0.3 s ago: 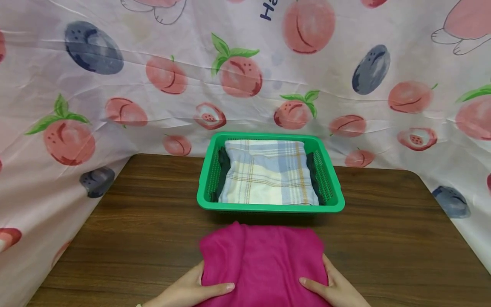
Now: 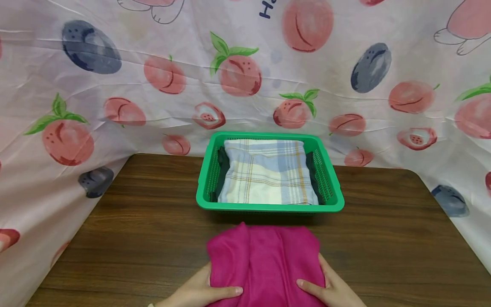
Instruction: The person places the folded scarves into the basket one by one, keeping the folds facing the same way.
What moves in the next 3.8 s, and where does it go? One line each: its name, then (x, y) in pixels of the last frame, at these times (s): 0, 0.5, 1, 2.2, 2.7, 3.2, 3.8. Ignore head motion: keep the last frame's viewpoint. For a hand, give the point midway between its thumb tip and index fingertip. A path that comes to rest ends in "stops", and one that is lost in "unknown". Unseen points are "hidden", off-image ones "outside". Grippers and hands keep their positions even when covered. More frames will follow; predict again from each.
folded magenta scarf: (265, 272) (263, 269) (267, 263) (274, 230) (275, 194) (271, 175) (272, 160)
left hand: (229, 270) (211, 257) (205, 249) (205, 206) (208, 171) (208, 151) (213, 135)
right hand: (294, 259) (307, 252) (319, 244) (330, 210) (326, 178) (319, 158) (320, 143)

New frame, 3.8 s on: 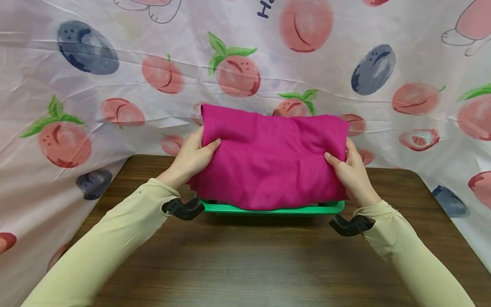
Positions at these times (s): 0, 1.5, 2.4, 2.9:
folded magenta scarf: (272, 160) (268, 169) stops
left hand: (211, 135) (208, 145) (196, 162) (204, 169)
right hand: (319, 143) (310, 147) (321, 158) (320, 168)

